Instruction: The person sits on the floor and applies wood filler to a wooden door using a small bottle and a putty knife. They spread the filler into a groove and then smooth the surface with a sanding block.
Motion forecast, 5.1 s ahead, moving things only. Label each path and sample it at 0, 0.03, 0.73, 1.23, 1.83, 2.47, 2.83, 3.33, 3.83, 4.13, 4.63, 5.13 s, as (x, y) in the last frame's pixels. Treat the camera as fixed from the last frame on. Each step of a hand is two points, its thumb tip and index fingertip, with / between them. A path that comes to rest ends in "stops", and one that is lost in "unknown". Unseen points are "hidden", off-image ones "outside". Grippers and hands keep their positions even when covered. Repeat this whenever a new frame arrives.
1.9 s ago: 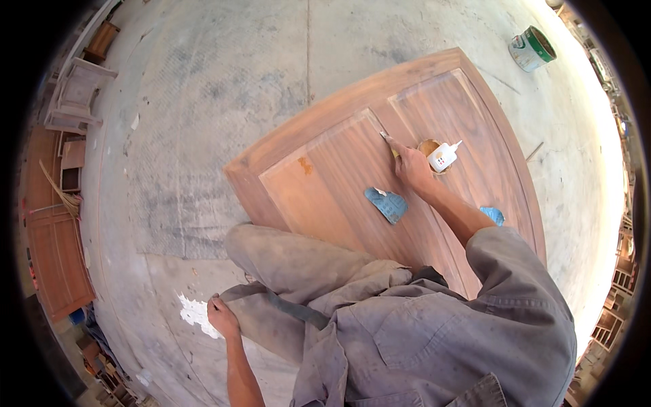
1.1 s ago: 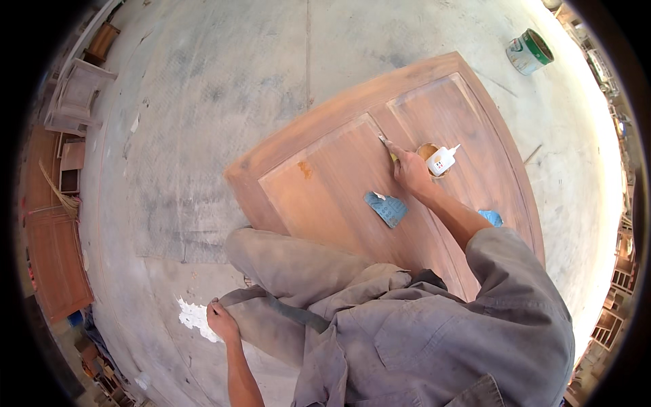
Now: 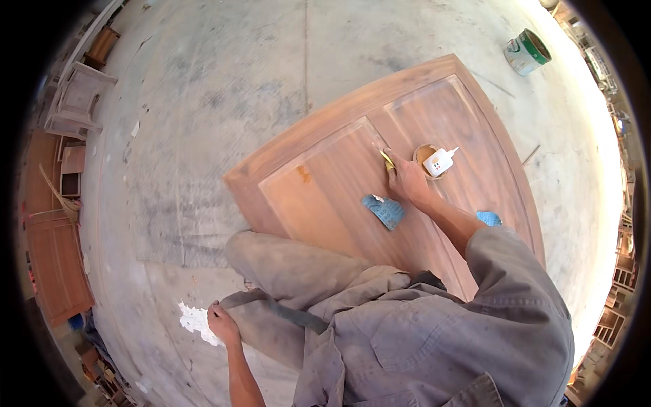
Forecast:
yellow-handled putty knife: (388, 160) (385, 160) (399, 158) (446, 156) (385, 162) (226, 243) (229, 237) (223, 245) (221, 240) (214, 230) (328, 143) (340, 140)
small white glue bottle: (438, 163) (438, 163) (438, 163) (440, 158) (363, 175) (226, 323) (216, 318) (216, 311) (213, 307) (206, 316) (208, 308) (208, 308)
left hand: (214, 306)/(216, 303) (214, 306)/(217, 302) (214, 306)/(216, 301) (216, 304)/(216, 299) (250, 295)/(229, 282) (232, 320)/(226, 309) (220, 313)/(220, 304) (220, 306)/(221, 298) (216, 303)/(214, 295) (210, 315)/(203, 311) (209, 309)/(203, 306) (209, 310)/(203, 306)
right hand: (391, 169)/(388, 150) (389, 165)/(385, 145) (404, 163)/(405, 156) (442, 158)/(455, 148) (370, 180)/(377, 160) (223, 242)/(227, 256) (222, 244)/(221, 250) (218, 254)/(216, 258) (213, 248)/(213, 254) (209, 233)/(209, 239) (320, 144)/(314, 148) (334, 141)/(329, 142)

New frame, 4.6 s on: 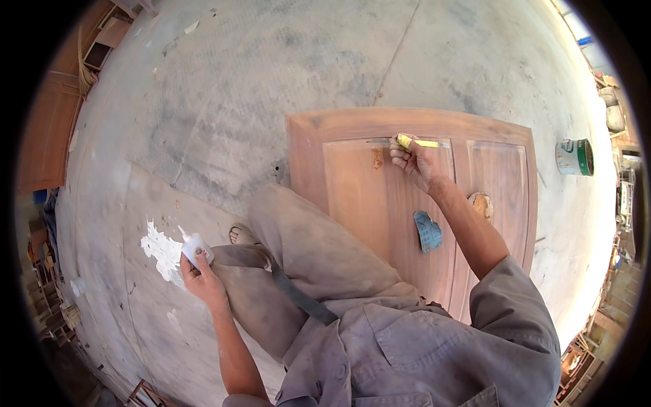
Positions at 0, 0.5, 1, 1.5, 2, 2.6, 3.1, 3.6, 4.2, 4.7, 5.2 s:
yellow-handled putty knife: (410, 142) (416, 145) (416, 145) (416, 145) (415, 145) (414, 145) (414, 148) (414, 148) (425, 179) (437, 240) (494, 206)
small white glue bottle: (196, 250) (195, 251) (195, 251) (195, 251) (195, 251) (195, 251) (194, 251) (195, 251) (255, 241) (427, 234) (485, 210)
left hand: (196, 251)/(189, 244) (195, 252)/(188, 244) (196, 253)/(188, 245) (195, 253)/(188, 245) (195, 253)/(189, 245) (195, 253)/(189, 245) (195, 252)/(188, 245) (193, 253)/(188, 245) (257, 250)/(246, 233) (381, 244)/(381, 219) (286, 240)/(283, 221)
right hand: (402, 138)/(393, 138) (411, 142)/(404, 140) (409, 141)/(402, 141) (408, 142)/(402, 143) (406, 141)/(400, 140) (405, 141)/(399, 138) (406, 143)/(400, 139) (406, 144)/(400, 141) (413, 179)/(401, 171) (430, 240)/(436, 225) (487, 212)/(489, 205)

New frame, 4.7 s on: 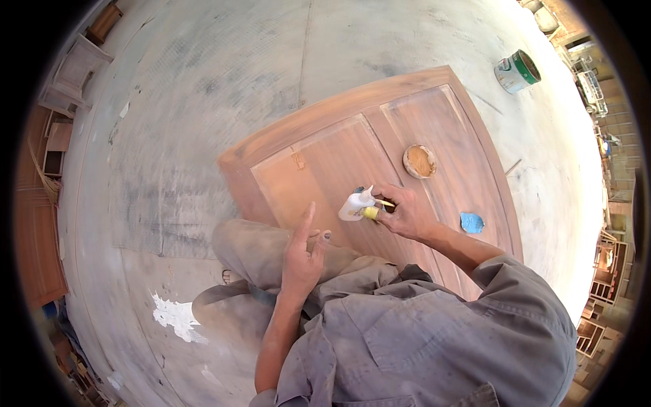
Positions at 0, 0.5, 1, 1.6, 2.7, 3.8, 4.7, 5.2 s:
yellow-handled putty knife: (378, 207) (439, 152) (450, 158) (326, 180) (323, 182) (322, 184) (316, 176) (317, 179)
small white glue bottle: (356, 206) (426, 160) stops
left hand: (322, 231)/(314, 210) (247, 258)/(238, 244) (227, 265)/(216, 252) (201, 278)/(200, 278) stops
right hand: (372, 210)/(371, 194) (434, 161)/(434, 154) (443, 162)/(448, 150) (332, 188)/(317, 169) (331, 187)/(313, 168) (329, 190)/(312, 170) (323, 184)/(308, 164) (322, 181)/(306, 164)

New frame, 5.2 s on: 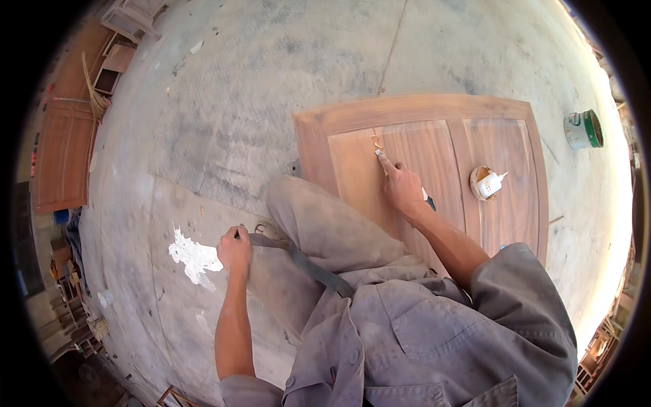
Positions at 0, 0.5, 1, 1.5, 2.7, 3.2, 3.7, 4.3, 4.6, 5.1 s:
yellow-handled putty knife: (387, 168) (384, 160) (383, 152) (383, 150) (386, 160) (377, 145) (271, 214) (394, 173) stops
left hand: (242, 226)/(240, 228) (241, 226)/(239, 227) (242, 225)/(240, 226) (243, 224)/(241, 225) (241, 227)/(238, 228) (242, 223)/(240, 221) (253, 213)/(258, 208) (226, 233)/(223, 229) (232, 231)/(234, 235) (234, 227)/(235, 233)
right hand: (391, 172)/(380, 150) (389, 168)/(379, 145) (388, 163)/(379, 140) (387, 159)/(379, 135) (393, 168)/(381, 146) (380, 159)/(371, 136) (282, 222)/(273, 208) (399, 181)/(388, 158) (399, 177)/(390, 156) (398, 173)/(388, 154)

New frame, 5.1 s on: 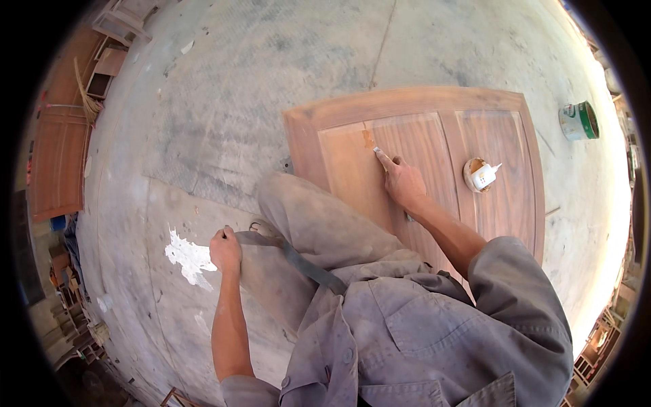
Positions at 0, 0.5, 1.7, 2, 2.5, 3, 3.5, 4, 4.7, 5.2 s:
yellow-handled putty knife: (384, 163) (381, 160) (374, 154) (376, 159) (377, 158) (374, 142) (392, 130) stops
left hand: (227, 226)/(228, 232) (227, 227)/(229, 234) (227, 224)/(229, 231) (226, 224)/(228, 231) (226, 226)/(229, 233) (226, 226)/(228, 233) (226, 230)/(228, 235) (245, 193)/(237, 182) (300, 136)/(285, 144) (300, 136)/(285, 145)
right hand: (390, 167)/(379, 148) (387, 169)/(375, 148) (381, 163)/(368, 141) (381, 162)/(368, 140) (380, 163)/(371, 143) (379, 151)/(368, 133) (400, 132)/(379, 126) stops

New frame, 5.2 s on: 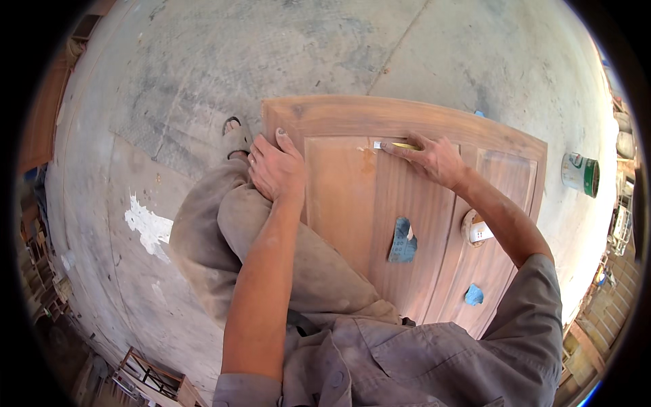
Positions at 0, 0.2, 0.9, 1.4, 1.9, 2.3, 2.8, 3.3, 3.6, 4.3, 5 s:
yellow-handled putty knife: (401, 146) (396, 144) (398, 147) (400, 148) (399, 149) (390, 150) (396, 178) (376, 167) (374, 167) (369, 166) (368, 164)
right hand: (412, 158)/(385, 145) (411, 157)/(382, 144) (411, 158)/(383, 144) (411, 158)/(384, 143) (411, 156)/(383, 142) (407, 158)/(379, 143) (400, 191)/(394, 159) (384, 181)/(378, 150) (378, 178)/(375, 149) (372, 178)/(372, 150) (368, 175)/(374, 146)

